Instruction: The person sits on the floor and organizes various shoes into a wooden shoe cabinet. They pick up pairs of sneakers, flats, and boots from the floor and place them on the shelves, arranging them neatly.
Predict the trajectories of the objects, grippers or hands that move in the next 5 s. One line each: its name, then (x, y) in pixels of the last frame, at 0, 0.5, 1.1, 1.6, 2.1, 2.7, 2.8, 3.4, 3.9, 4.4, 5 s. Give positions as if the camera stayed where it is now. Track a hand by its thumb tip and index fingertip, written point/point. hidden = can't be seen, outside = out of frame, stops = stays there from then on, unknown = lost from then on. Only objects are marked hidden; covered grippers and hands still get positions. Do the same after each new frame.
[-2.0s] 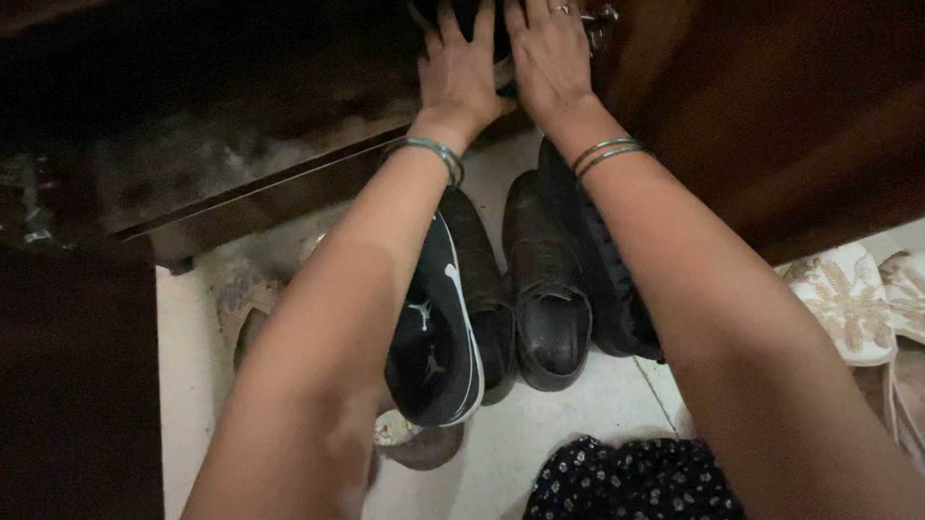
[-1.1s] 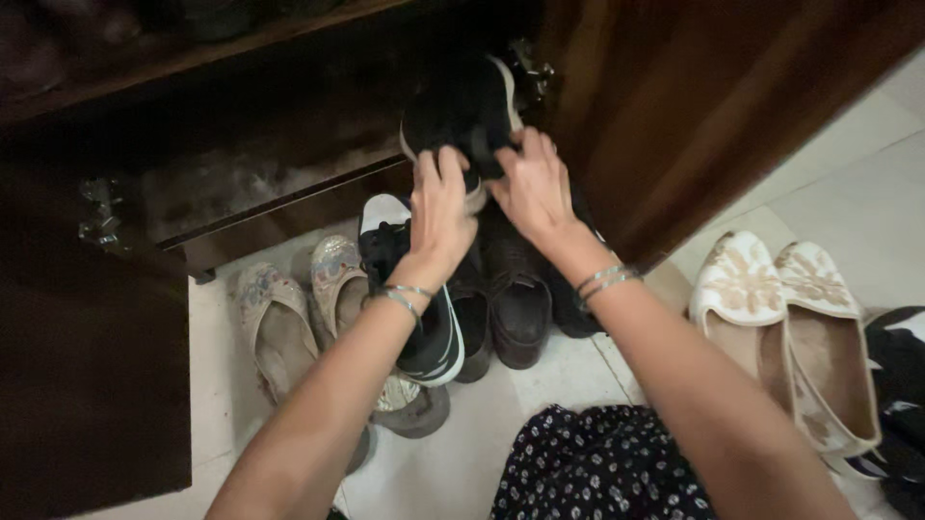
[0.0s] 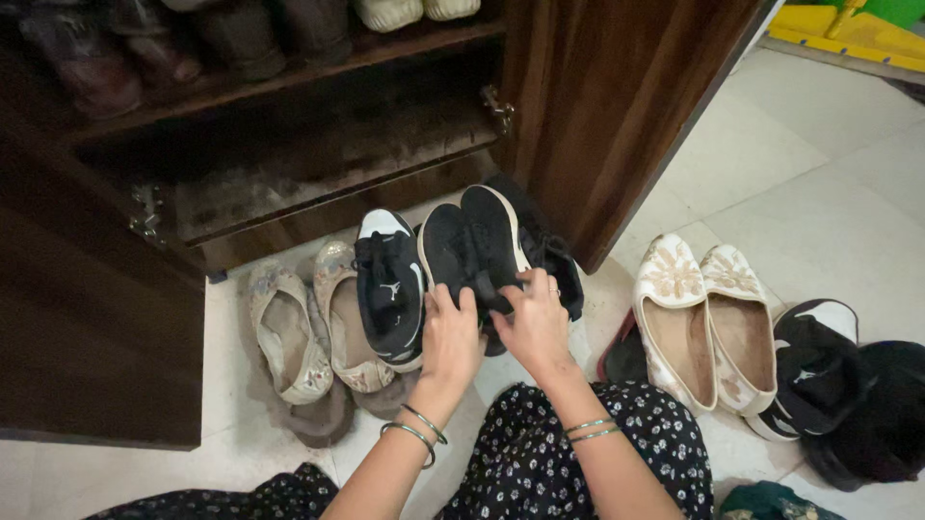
pair of black sneakers with cream soles: (474, 248) (482, 246) (504, 272) stops
teal patterned cloth: (773, 504) (773, 504) (773, 504) (773, 504) outside outside outside (525, 257) (324, 192) (346, 181) (445, 171)
left hand: (478, 336)/(465, 299) (514, 307)/(512, 270) (722, 435)/(754, 388) outside outside outside/(896, 509) (819, 508)/(861, 458) (516, 303)/(523, 246) (314, 233)/(268, 183) (273, 212)/(242, 196) (287, 169)/(249, 154)
right hand: (497, 315)/(504, 294) (518, 302)/(540, 254) (728, 434)/(789, 390) outside outside outside outside (539, 298)/(537, 225) (319, 214)/(263, 170) (345, 170)/(310, 137) (412, 135)/(458, 126)

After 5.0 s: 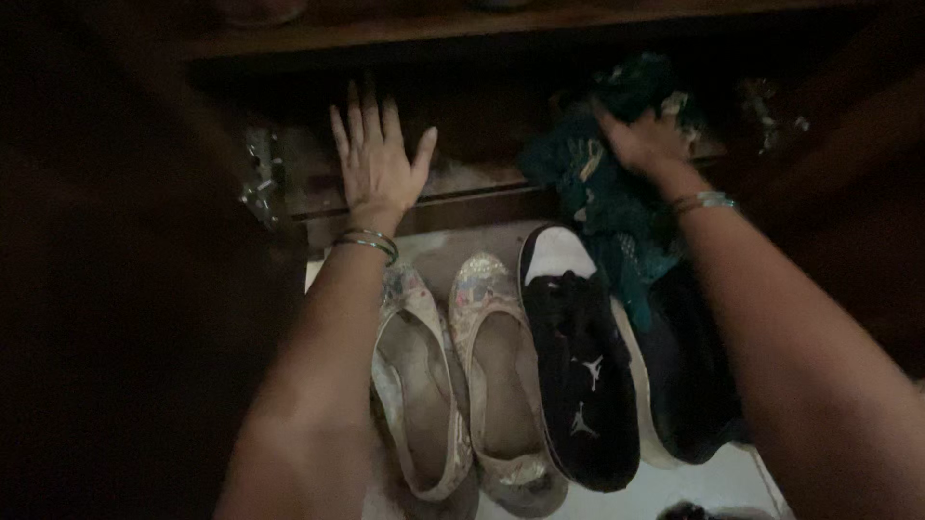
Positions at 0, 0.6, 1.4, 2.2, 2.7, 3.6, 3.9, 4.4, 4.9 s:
teal patterned cloth: (614, 166) (536, 162) (642, 135) (532, 144) (529, 145) (684, 137) (674, 134) (654, 153) (556, 186)
right hand: (597, 110)/(653, 108) (427, 134)/(443, 112) (579, 75)/(607, 62) (419, 94)/(429, 69) (456, 97)/(473, 76) (589, 38)/(617, 28) (595, 43)/(626, 35) (614, 92)/(654, 74) (543, 120)/(569, 123)

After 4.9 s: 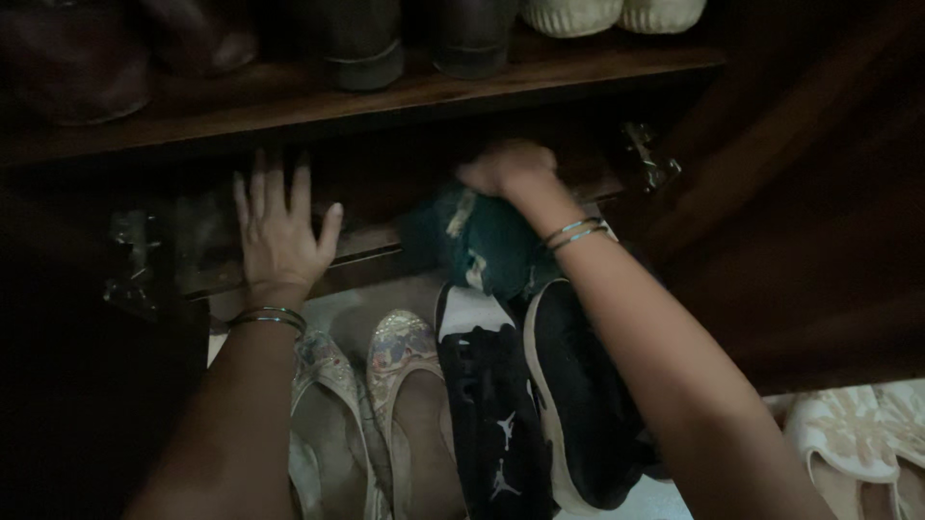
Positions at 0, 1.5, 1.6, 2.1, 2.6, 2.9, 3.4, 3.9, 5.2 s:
teal patterned cloth: (484, 231) (444, 229) (425, 232) (523, 198) (482, 186) (438, 174) (386, 177) (328, 217) (537, 199)
left hand: (337, 205)/(302, 160) (340, 206)/(300, 160) (340, 208)/(299, 156) (342, 206)/(294, 158) (337, 210)/(283, 158) (322, 210)/(263, 167) (344, 220)/(247, 164) (304, 261)/(251, 203) (287, 261)/(261, 220)
right hand: (460, 169)/(487, 169) (357, 217)/(360, 177) (343, 226)/(324, 196) (500, 146)/(524, 112) (322, 131)/(341, 101) (276, 121)/(291, 97) (258, 156)/(270, 141) (264, 218)/(255, 238) (491, 179)/(536, 154)

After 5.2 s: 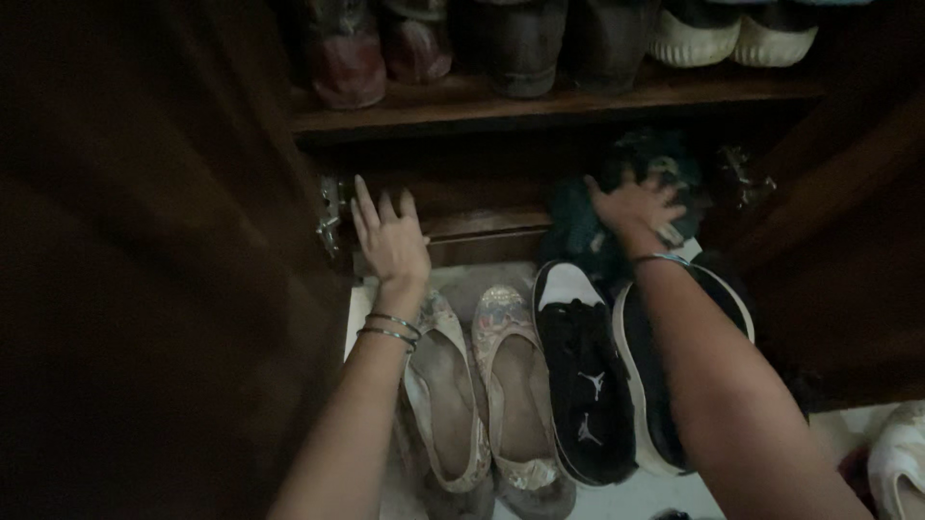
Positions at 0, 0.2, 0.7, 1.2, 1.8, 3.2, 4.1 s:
teal patterned cloth: (629, 202) (568, 212) (475, 235) (558, 232) (629, 215) (638, 195) (821, 322)
left hand: (415, 226)/(403, 190) (420, 233)/(396, 184) (418, 227)/(399, 194) (440, 255)/(426, 226) (498, 259)/(460, 227) (567, 226)/(543, 201) (591, 339)/(561, 292)
right hand: (590, 180)/(633, 162) (500, 196)/(538, 169) (442, 252)/(417, 248) (558, 230)/(537, 235) (669, 184)/(666, 184) (646, 205)/(668, 167) (837, 386)/(811, 333)

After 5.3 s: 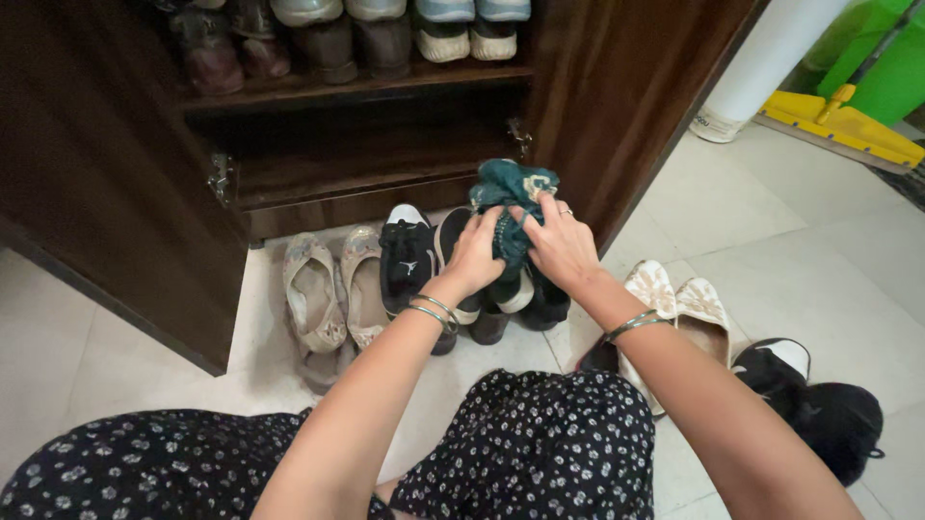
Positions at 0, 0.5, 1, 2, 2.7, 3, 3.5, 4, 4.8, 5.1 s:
teal patterned cloth: (512, 205) (510, 213) (584, 269) (632, 315) (631, 326) (598, 328) (585, 327) (602, 335) (578, 324) (578, 324)
left hand: (500, 263)/(500, 207) (506, 263)/(506, 219) (562, 286)/(555, 253) (490, 255)/(486, 245) (448, 265)/(444, 255) (436, 269)/(432, 256) (434, 274)/(425, 256) (437, 257)/(430, 247) (374, 190)/(381, 189) (361, 187)/(365, 181)
right hand: (533, 250)/(512, 208) (551, 253)/(526, 217) (615, 283)/(593, 243) (609, 332)/(615, 295) (589, 354)/(600, 313) (546, 364)/(572, 333) (558, 356)/(556, 343) (581, 295)/(581, 286) (425, 228)/(447, 219) (429, 229)/(445, 218)

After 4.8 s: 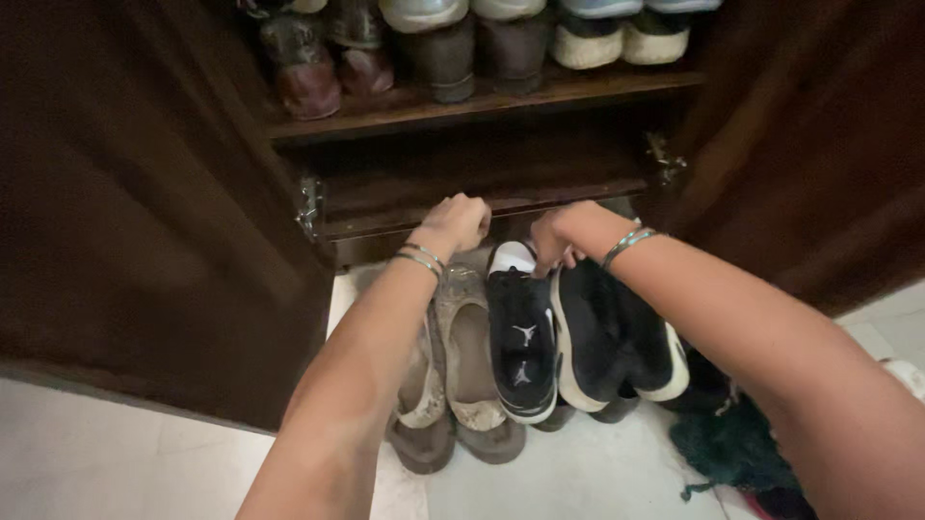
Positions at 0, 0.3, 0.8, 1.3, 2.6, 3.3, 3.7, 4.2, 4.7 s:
left hand: (478, 232)/(484, 230) (460, 225)/(463, 215) (502, 297)/(500, 256) (492, 304)/(483, 268) (485, 319)/(493, 261) (487, 316)/(494, 263) (487, 315)/(492, 261) (486, 317)/(475, 273) (406, 387)/(396, 354)
right hand: (537, 280)/(563, 267) (540, 279)/(558, 261) (505, 302)/(500, 283) (498, 301)/(503, 267) (508, 325)/(514, 275) (507, 331)/(516, 280) (502, 325)/(517, 282) (502, 324)/(515, 283) (446, 409)/(438, 377)

